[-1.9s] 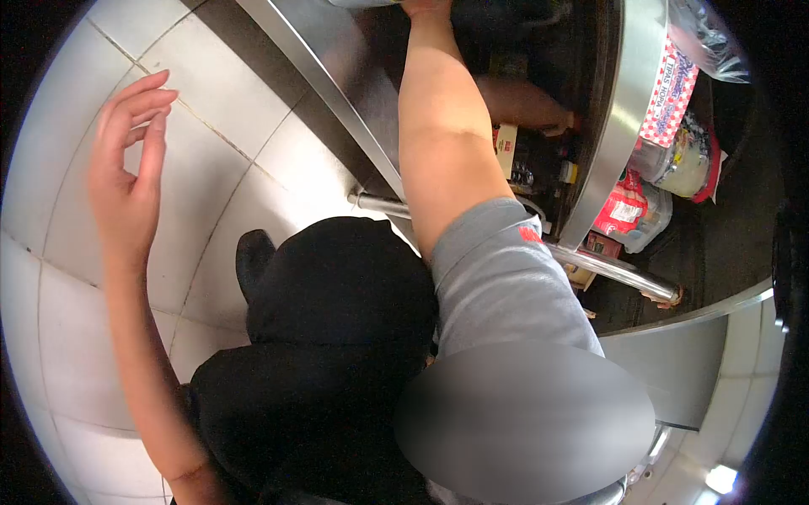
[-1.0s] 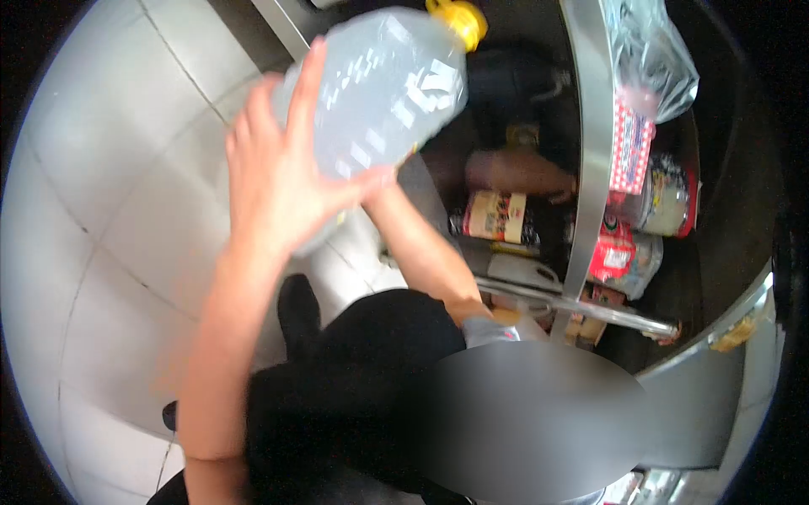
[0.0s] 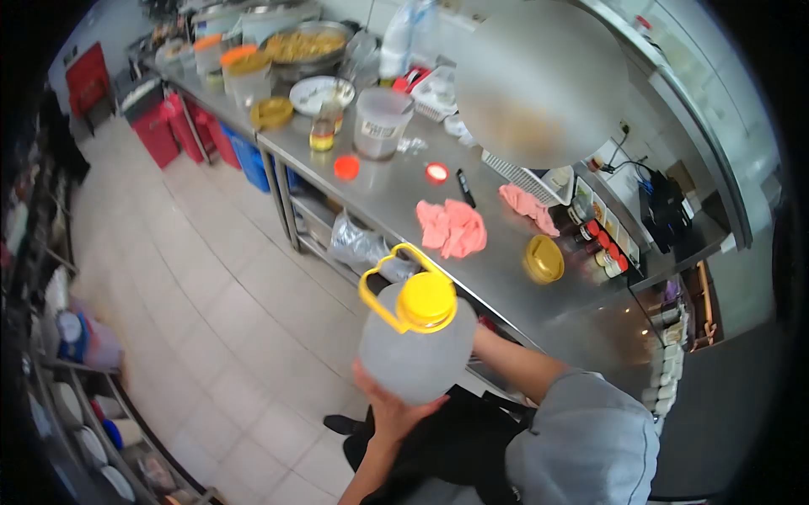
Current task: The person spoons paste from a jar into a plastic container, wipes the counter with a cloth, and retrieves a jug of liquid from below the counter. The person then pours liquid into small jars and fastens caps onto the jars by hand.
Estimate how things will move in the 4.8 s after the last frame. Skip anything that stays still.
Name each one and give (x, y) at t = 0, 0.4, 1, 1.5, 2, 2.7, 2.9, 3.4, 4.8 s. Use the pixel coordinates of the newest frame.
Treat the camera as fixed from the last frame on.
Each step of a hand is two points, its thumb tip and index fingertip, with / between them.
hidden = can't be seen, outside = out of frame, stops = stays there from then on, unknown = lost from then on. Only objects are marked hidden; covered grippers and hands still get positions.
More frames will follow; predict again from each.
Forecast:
large clear plastic jug with yellow handle: (417, 343) (475, 258) (411, 199) (428, 205) (435, 214) (447, 201) (453, 189) (457, 182) (474, 177)
yellow jug cap: (427, 299) (506, 205) (436, 150) (454, 157) (459, 167) (475, 154) (486, 142) (489, 131) (509, 114)
red jar lid: (436, 173) (436, 173) (444, 163) (435, 167) (444, 128) (430, 109) (434, 121) (484, 86) (420, 195)
white round lid liner: (436, 172) (436, 172) (451, 159) (455, 132) (458, 101) (452, 76) (450, 65) stops
left hand: (445, 402)/(365, 366) (516, 301)/(452, 243) (433, 239)/(389, 178) (425, 238)/(391, 171) (422, 235)/(408, 168) (437, 221)/(404, 157) (440, 197)/(421, 144) (445, 172)/(430, 129) (340, 133)/(298, 112)
right hand: (430, 303)/(415, 302) (492, 241)/(478, 239) (451, 167)/(452, 160) (437, 169)/(445, 160) (446, 120)/(437, 127) (420, 123)/(426, 98) (432, 113)/(426, 119) (503, 79)/(472, 82) (412, 220)/(422, 203)

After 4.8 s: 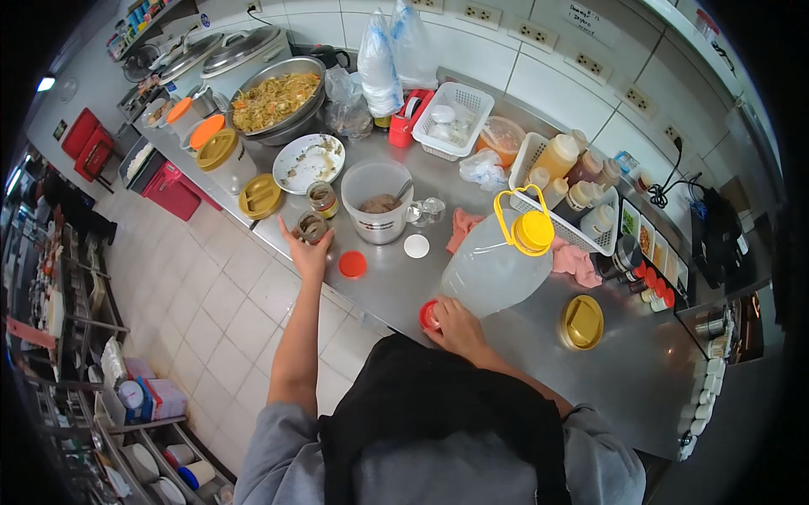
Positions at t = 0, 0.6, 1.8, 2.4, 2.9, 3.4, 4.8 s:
red jar lid: (431, 314) (489, 335) stops
small glass paste jar: (311, 229) (405, 273) stops
small glass paste jar: (322, 199) (322, 199) (322, 199) (322, 199) (320, 196) (376, 252) (376, 250)
left hand: (333, 232)/(278, 219) (397, 264)/(372, 240) (363, 287)/(352, 255) (406, 298)/(390, 242) (338, 203)/(292, 184) (378, 270)/(344, 214) (508, 246)/(550, 248)
right hand: (427, 332)/(437, 311) (488, 347)/(498, 332) (502, 251)/(553, 203) (507, 254)/(511, 214) (507, 253)/(511, 220) (507, 253)/(512, 214) (514, 279)/(518, 216)

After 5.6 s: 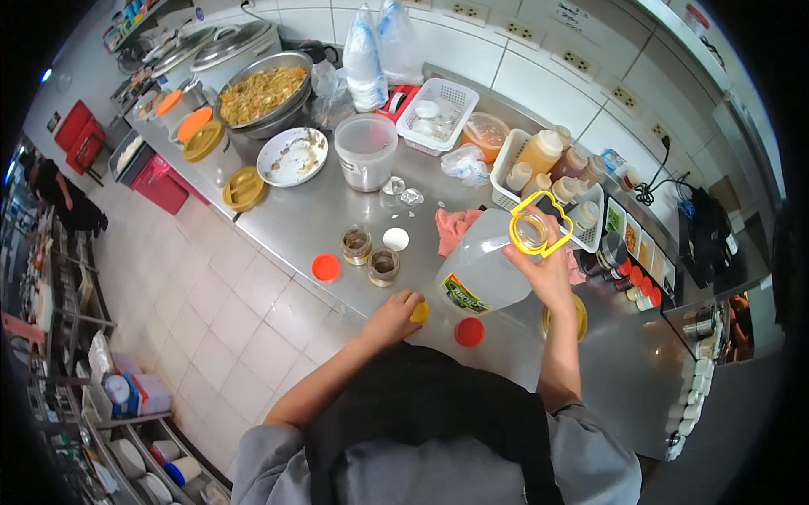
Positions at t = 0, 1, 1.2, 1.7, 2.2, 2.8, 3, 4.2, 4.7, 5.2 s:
large clear plastic jug with yellow handle: (493, 265) (481, 266) (472, 267) (430, 270) (389, 280) (365, 287) (361, 287) stops
small glass paste jar: (383, 266) (386, 272) (367, 273) (347, 275) (322, 288) (302, 300) (302, 299) (291, 310) stops
left hand: (422, 326)/(420, 301) (401, 283)/(370, 261) (387, 287)/(353, 261) (366, 295)/(326, 259) (342, 307)/(303, 275) (321, 314)/(282, 289) (320, 312)/(281, 290) (311, 319)/(274, 300) stops
right hand: (502, 251)/(526, 212) (489, 251)/(504, 225) (472, 246)/(487, 220) (414, 255)/(423, 223) (364, 277)/(367, 243) (331, 299)/(322, 265) (325, 303)/(317, 269) (317, 311)/(305, 282) stops

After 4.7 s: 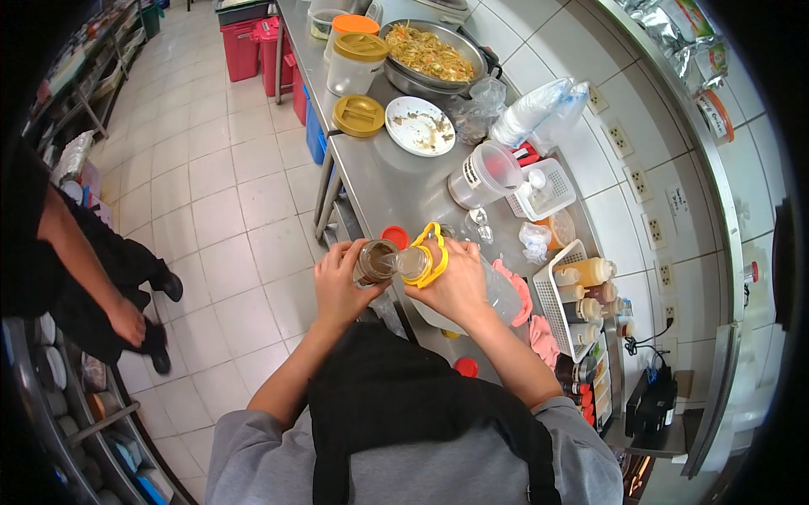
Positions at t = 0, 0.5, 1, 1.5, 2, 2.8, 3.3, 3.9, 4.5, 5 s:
large clear plastic jug with yellow handle: (468, 288) (467, 287) (467, 288) (499, 286) (541, 291) (540, 291) (528, 289) (487, 285) (470, 284) (469, 285)
small glass paste jar: (375, 263) (373, 263) (374, 264) (438, 245) (413, 180) stops
small glass paste jar: (435, 239) (435, 239) (435, 239) (435, 239) (435, 239) (433, 242) (426, 230) (392, 250) (367, 266) (366, 270)
left hand: (387, 282)/(367, 242) (385, 282)/(366, 244) (386, 282)/(366, 244) (449, 272)/(436, 226) (426, 200)/(411, 169) (432, 261)/(435, 220) (439, 253)/(424, 215) (402, 275)/(393, 230) (375, 288)/(365, 247) (377, 292)/(364, 251)
right hand: (411, 282)/(420, 250) (409, 281)/(419, 253) (408, 280)/(420, 252) (473, 272)/(491, 246) (535, 274)/(551, 259) (538, 272)/(556, 257) (524, 265)/(539, 251) (444, 271)/(458, 245) (407, 285)/(417, 259) (406, 287)/(416, 258)

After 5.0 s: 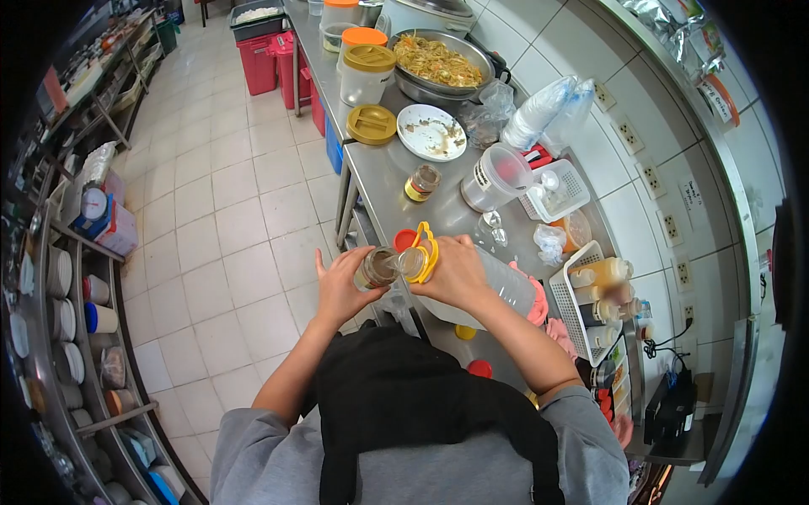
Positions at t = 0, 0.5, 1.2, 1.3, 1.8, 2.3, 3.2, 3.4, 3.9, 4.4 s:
large clear plastic jug with yellow handle: (475, 282) (476, 284) (475, 284) (475, 285) (512, 284) (567, 306) (581, 287) stops
red jar lid: (406, 240) (406, 240) (406, 240) (406, 240) (406, 240) (406, 240) (411, 240) (442, 242) (501, 255) (465, 247)
small glass paste jar: (377, 269) (376, 271) (374, 273) (374, 273) (445, 254) (461, 258) (469, 249) (469, 249) (469, 249) (453, 253)
left hand: (386, 290)/(374, 250) (385, 291)/(371, 253) (385, 293)/(370, 255) (386, 292)/(370, 255) (442, 281)/(432, 235) (455, 279)/(449, 243) (413, 257)/(415, 213) (450, 255)/(436, 216) (450, 272)/(439, 233) (461, 268)/(454, 233)
right hand: (414, 284)/(423, 256) (413, 287)/(423, 256) (413, 289)/(421, 259) (413, 288)/(421, 259) (486, 272)/(497, 246) (578, 298)/(592, 289) (562, 342)/(566, 325) (492, 313)/(496, 288) (489, 267)/(501, 241) (468, 262)/(456, 241)

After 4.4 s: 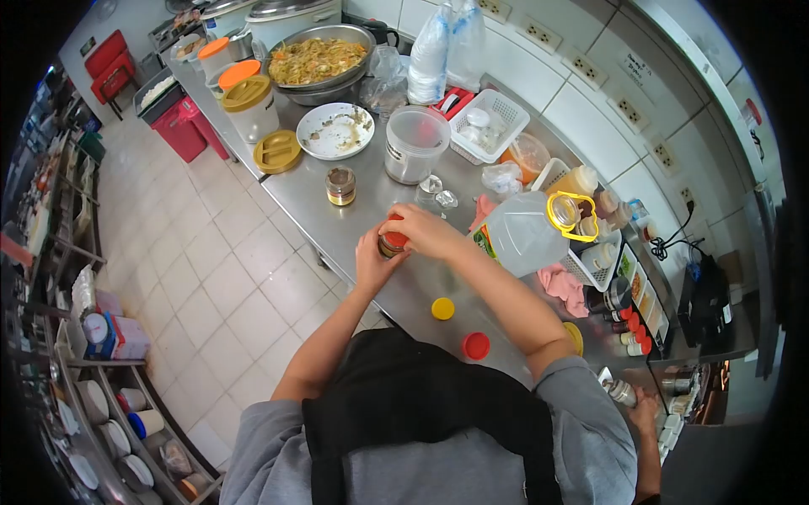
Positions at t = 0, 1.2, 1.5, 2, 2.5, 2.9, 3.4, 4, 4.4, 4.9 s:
right hand: (407, 247)/(384, 232) (411, 249)/(383, 235) (385, 242)/(395, 225) (410, 245)/(385, 233) (409, 251)/(385, 236) (408, 252)/(382, 240) (416, 245)/(381, 232) (409, 249)/(381, 234) (377, 232)/(402, 229) (395, 238)/(404, 215)

